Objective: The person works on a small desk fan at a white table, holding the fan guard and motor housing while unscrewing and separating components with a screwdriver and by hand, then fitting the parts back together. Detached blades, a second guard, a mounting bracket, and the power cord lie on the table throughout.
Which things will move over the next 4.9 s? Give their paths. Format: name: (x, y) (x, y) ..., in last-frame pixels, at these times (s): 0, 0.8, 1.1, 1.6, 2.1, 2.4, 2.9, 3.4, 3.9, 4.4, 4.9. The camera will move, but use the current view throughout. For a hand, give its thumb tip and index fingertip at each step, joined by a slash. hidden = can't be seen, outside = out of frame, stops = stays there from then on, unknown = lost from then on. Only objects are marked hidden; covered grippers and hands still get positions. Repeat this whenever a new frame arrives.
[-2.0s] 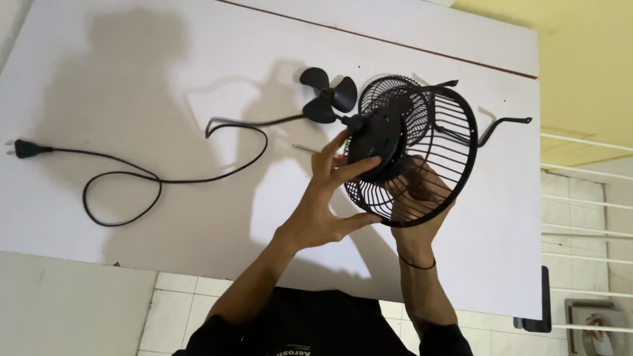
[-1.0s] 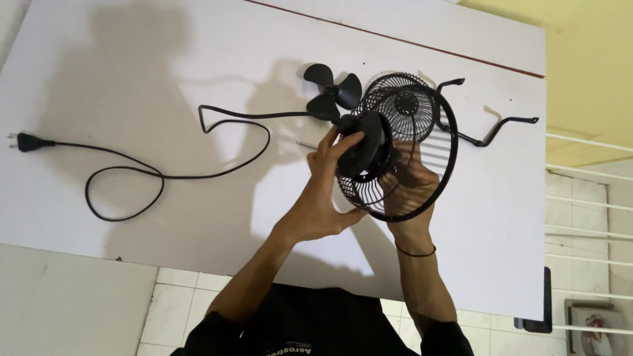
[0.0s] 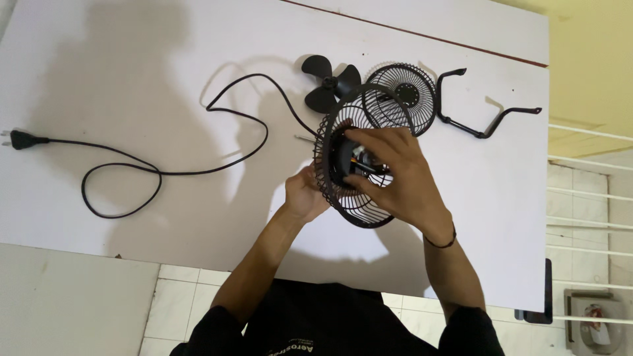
black wire fan guard with motor: (364, 155) (361, 155) (353, 158) (354, 161) (361, 158) (361, 163) (367, 170) (365, 181) (369, 175) (387, 145) (382, 155)
small black plastic motor cover: (343, 161) (364, 175) hidden hidden hidden hidden hidden hidden hidden (367, 171) (360, 181)
left hand: (315, 166)/(345, 155) (310, 163)/(333, 130) (302, 159)/(337, 139) (308, 157)/(344, 145) (310, 161)/(339, 151) (310, 159)/(350, 150) (315, 166)/(347, 138) (312, 155)/(346, 144) (317, 152)/(339, 142) (339, 158)/(352, 126) (338, 176)/(362, 148)
right hand: (350, 183)/(349, 133) (376, 174)/(407, 124) (378, 170)/(401, 127) (395, 174)/(413, 163) (366, 193)/(358, 177) (373, 195)/(375, 181) (378, 205)/(381, 200) (384, 208)/(372, 207) (381, 194)/(377, 204) (381, 182)/(383, 166) (381, 198)/(377, 180)

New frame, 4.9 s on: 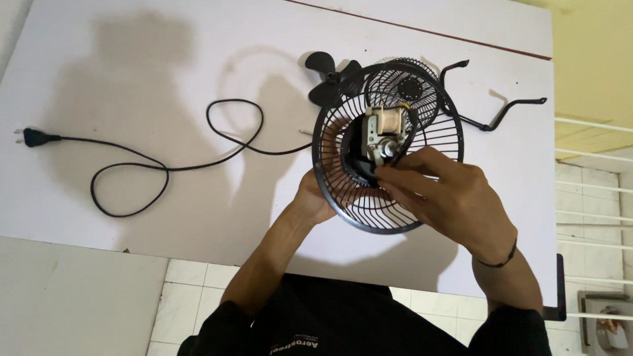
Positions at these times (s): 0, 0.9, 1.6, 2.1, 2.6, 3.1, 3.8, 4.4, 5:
black wire fan guard with motor: (387, 146) (361, 148) (372, 171) (371, 160) (377, 175) (374, 176) (364, 161) (380, 163) (387, 163)
small black plastic motor cover: (365, 171) (478, 125) (432, 146) (437, 129) (438, 133) (435, 132) (493, 129) (374, 189) (375, 191)
left hand: (343, 169)/(366, 141) (361, 187)/(362, 120) (337, 131)/(368, 137) (333, 140)/(362, 139) (347, 162)/(363, 150) (348, 149)/(369, 152) (339, 129)/(376, 129) (346, 179)/(355, 153) (332, 192)/(361, 157)
right hand: (386, 187)/(382, 169) (470, 130)/(488, 103) (441, 156)/(423, 121) (435, 145)/(428, 113) (441, 149)/(429, 119) (439, 152)/(429, 129) (471, 135)/(504, 117) (385, 201)/(374, 186) (382, 209)/(379, 188)

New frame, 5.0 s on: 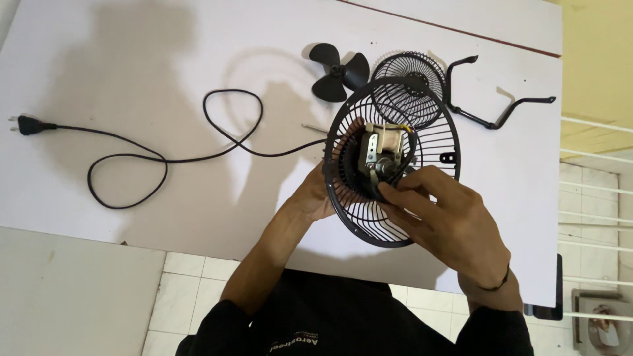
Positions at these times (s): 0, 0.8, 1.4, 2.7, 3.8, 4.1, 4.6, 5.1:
black wire fan guard with motor: (390, 160) (380, 160) (371, 147) (380, 145) (391, 138) (395, 136) (381, 130) (380, 126)
small black plastic motor cover: (378, 189) (362, 182) (359, 164) (362, 164) (380, 156) (385, 156) hidden hidden
left hand: (334, 189)/(363, 153) (338, 165)/(360, 154) (316, 165)/(362, 143) (292, 168)/(362, 143) (335, 171)/(357, 138) (329, 174)/(353, 137) (357, 177)/(347, 132) (346, 168)/(352, 144)
right hand: (384, 207)/(382, 186) (374, 199)/(365, 179) (377, 175)/(369, 153) (385, 181)/(373, 162) (396, 174)/(375, 154) (391, 177)/(376, 156) (376, 162)/(373, 135) (380, 165)/(371, 148)

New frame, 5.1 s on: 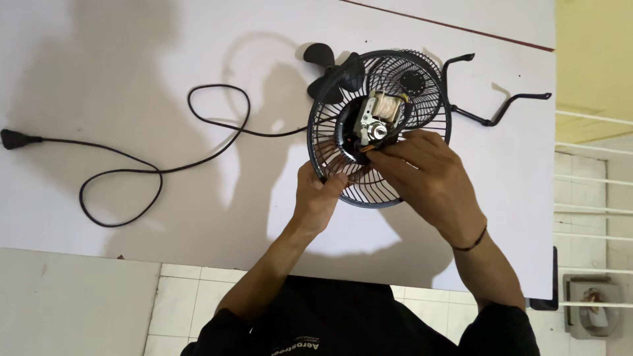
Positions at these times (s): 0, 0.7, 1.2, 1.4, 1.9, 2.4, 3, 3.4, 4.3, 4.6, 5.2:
black wire fan guard with motor: (379, 129) (390, 126) (396, 129) (395, 133) (401, 132) (397, 125) (397, 128) (400, 124) (358, 137) (364, 142) (413, 155)
left hand: (344, 171)/(350, 146) (355, 194)/(350, 153) (359, 198)/(354, 153) (359, 197)/(348, 145) (358, 197)/(345, 147) (353, 185)/(343, 141) (358, 192)/(347, 136) (368, 192)/(357, 140) (352, 175)/(334, 129) (364, 179)/(340, 129) (385, 184)/(385, 124)
right hand: (380, 168)/(371, 153) (382, 163)/(390, 153) (381, 165)/(389, 155) (381, 166)/(389, 158) (382, 167)/(392, 158) (381, 165)/(386, 151) (378, 163)/(382, 150) (376, 159)/(389, 146) (347, 164)/(365, 125) (361, 162)/(363, 130) (400, 162)/(414, 125)

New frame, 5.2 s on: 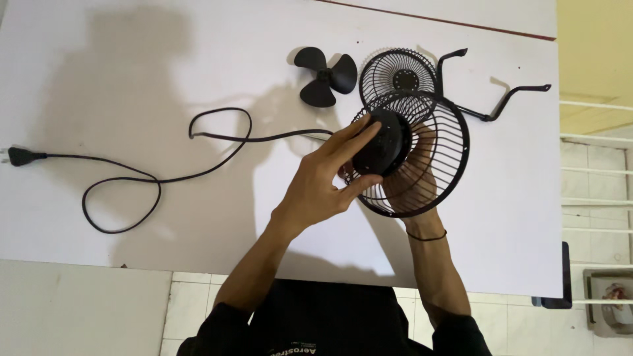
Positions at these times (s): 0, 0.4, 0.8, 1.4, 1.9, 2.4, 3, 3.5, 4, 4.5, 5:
black wire fan guard with motor: (408, 154) (397, 156) (401, 162) (408, 161) (407, 168) (417, 175) (406, 177) (406, 173) (406, 174) (414, 182) (412, 185)
left hand: (380, 185)/(376, 125) (363, 166)/(357, 118) (363, 173)/(366, 123) (355, 180)/(360, 134) (354, 188)/(360, 143) (360, 203)/(372, 155) (366, 202)/(363, 141) (362, 207)/(365, 144) (360, 205)/(364, 142) (363, 212)/(374, 152) (365, 206)/(372, 147)
right hand: (396, 162)/(409, 124) (384, 150)/(397, 127) (372, 164)/(406, 137) (381, 165)/(407, 129) (374, 181)/(404, 141) (384, 191)/(410, 152) (383, 188)/(389, 156) (384, 187)/(396, 143) (382, 190)/(396, 150) (396, 196)/(404, 159) (388, 205)/(408, 161)

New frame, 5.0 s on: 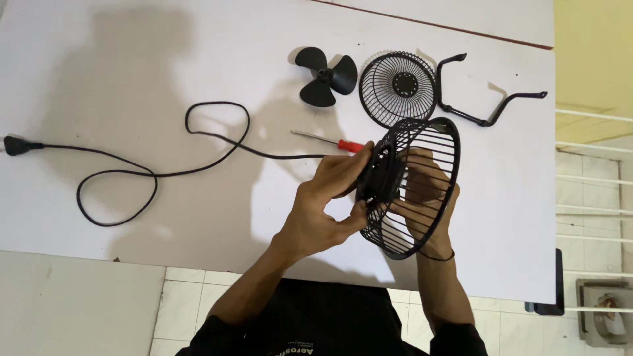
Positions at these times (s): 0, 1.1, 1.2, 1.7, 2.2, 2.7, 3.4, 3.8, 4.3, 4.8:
black wire fan guard with motor: (408, 187) (395, 186) (394, 185) (405, 189) (426, 205) (436, 216) (448, 222) (440, 220) (435, 229) (433, 234)
left hand: (361, 206)/(369, 147) (356, 197)/(362, 149) (357, 199)/(361, 147) (368, 208)/(374, 160) (372, 214)/(379, 174) (380, 219)/(382, 182) (386, 218)/(393, 199) (382, 225)/(381, 186) (389, 223)/(393, 196) (386, 228)/(392, 202)
right hand: (384, 206)/(405, 163) (376, 202)/(397, 159) (375, 202)/(396, 161) (381, 202)/(409, 168) (392, 220)/(425, 180) (379, 219)/(411, 181) (387, 224)/(420, 191) (389, 224)/(426, 197) (411, 223)/(430, 222) (400, 232)/(432, 213)

